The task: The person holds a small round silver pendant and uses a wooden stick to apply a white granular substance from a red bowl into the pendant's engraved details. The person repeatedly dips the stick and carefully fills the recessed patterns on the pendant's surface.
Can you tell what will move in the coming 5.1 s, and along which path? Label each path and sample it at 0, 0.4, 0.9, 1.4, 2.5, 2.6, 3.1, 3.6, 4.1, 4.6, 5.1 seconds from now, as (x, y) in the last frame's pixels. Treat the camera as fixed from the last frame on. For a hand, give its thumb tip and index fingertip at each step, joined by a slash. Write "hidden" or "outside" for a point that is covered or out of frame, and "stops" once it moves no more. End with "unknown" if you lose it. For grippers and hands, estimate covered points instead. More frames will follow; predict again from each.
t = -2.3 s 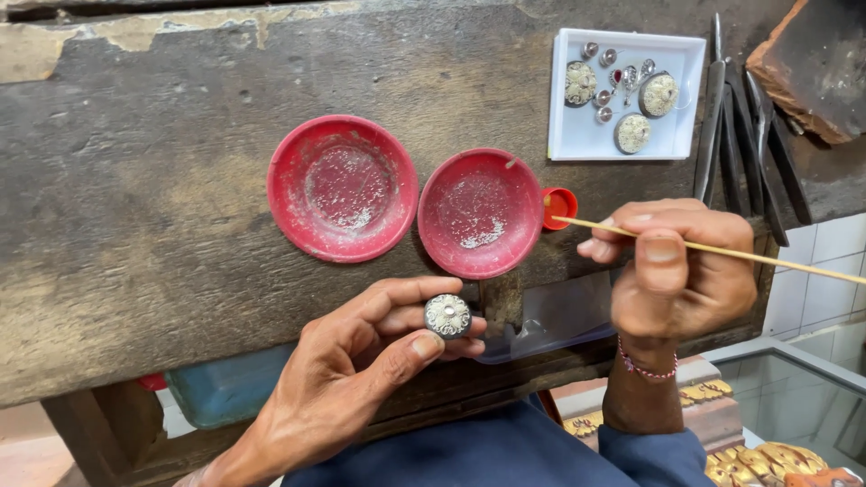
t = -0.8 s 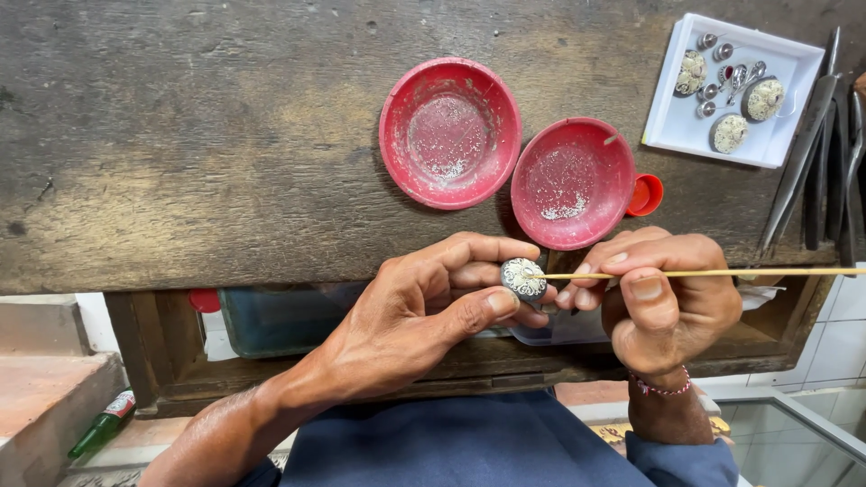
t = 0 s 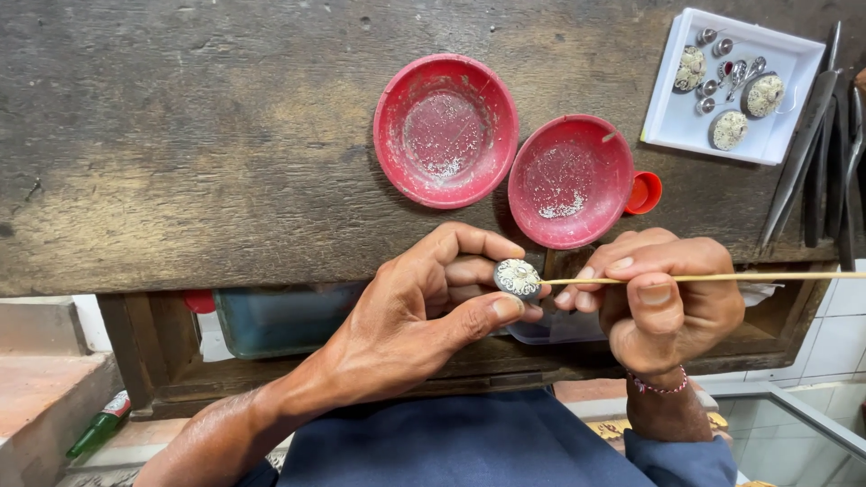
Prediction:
thin wooden stick: (704, 277) (701, 279) (700, 274) (703, 259) (703, 292) (677, 283) (659, 284) (726, 271) (728, 272) (721, 271) (715, 268)
left hand: (513, 307)/(517, 263) (518, 311)/(511, 264) (518, 311)/(512, 263) (517, 309)/(524, 266) (522, 308)/(538, 262) (522, 309)/(538, 263) (524, 307)/(538, 260) (526, 303)/(535, 255) (527, 306)/(527, 251) stops
right hand: (647, 272)/(619, 267) (639, 274)/(617, 269) (632, 272)/(611, 264) (639, 261)/(615, 259) (677, 251)/(665, 231) (659, 246)/(643, 227) (615, 241)/(592, 227) (686, 244)/(687, 224) (671, 244)/(664, 238) (663, 238)/(659, 236) (656, 236)/(656, 238)

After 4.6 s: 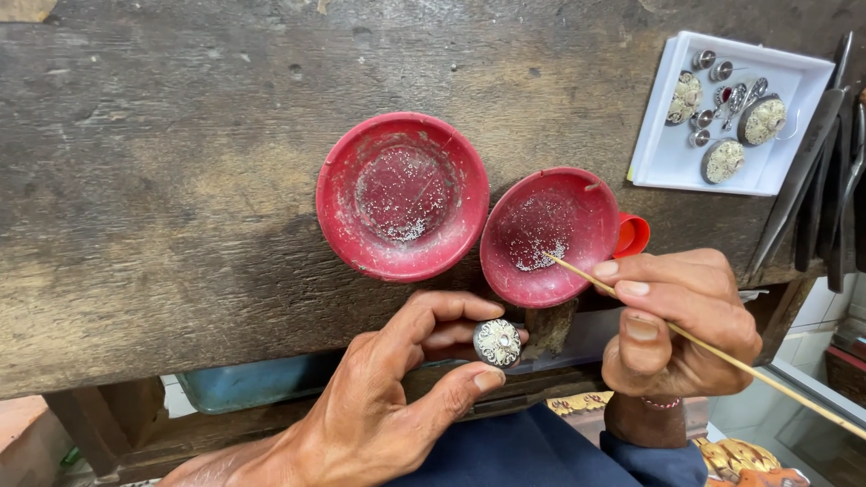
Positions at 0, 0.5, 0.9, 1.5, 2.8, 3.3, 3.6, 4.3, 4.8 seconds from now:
thin wooden stick: (706, 346) (700, 345) (701, 345) (707, 350) (719, 340) (725, 346) stops
right hand: (644, 306)/(640, 295) (637, 305)/(637, 299) (635, 306)/(634, 297) (641, 309)/(646, 298) (659, 307)/(657, 292) (660, 305)/(655, 295) stops

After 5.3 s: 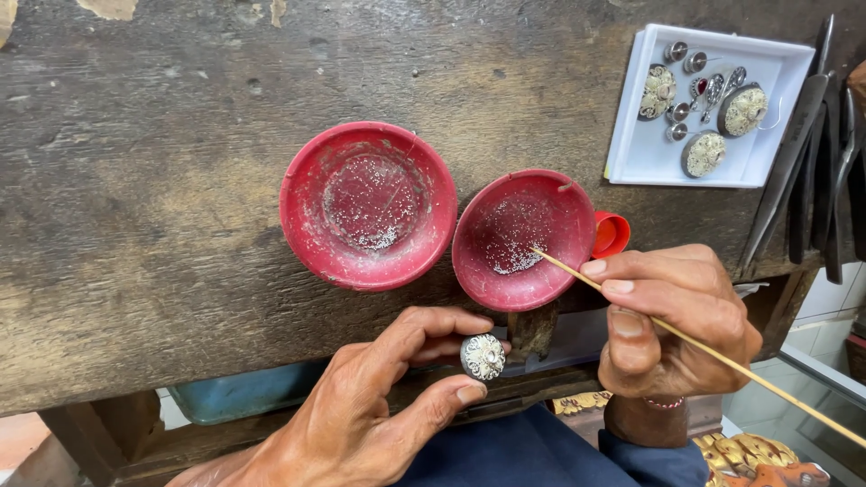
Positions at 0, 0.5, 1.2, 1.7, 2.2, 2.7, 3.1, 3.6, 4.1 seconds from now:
thin wooden stick: (700, 345) (701, 345) (715, 331) (711, 328) (712, 326) (712, 332) (710, 330) (716, 329) (717, 332)
right hand: (632, 303)/(628, 294) (629, 301)/(629, 292) (657, 298)/(654, 284) (651, 295)/(644, 278) (652, 294)/(644, 273) (651, 298)/(644, 279) (647, 296)/(644, 281) (654, 295)/(647, 279) (657, 298)/(647, 279)

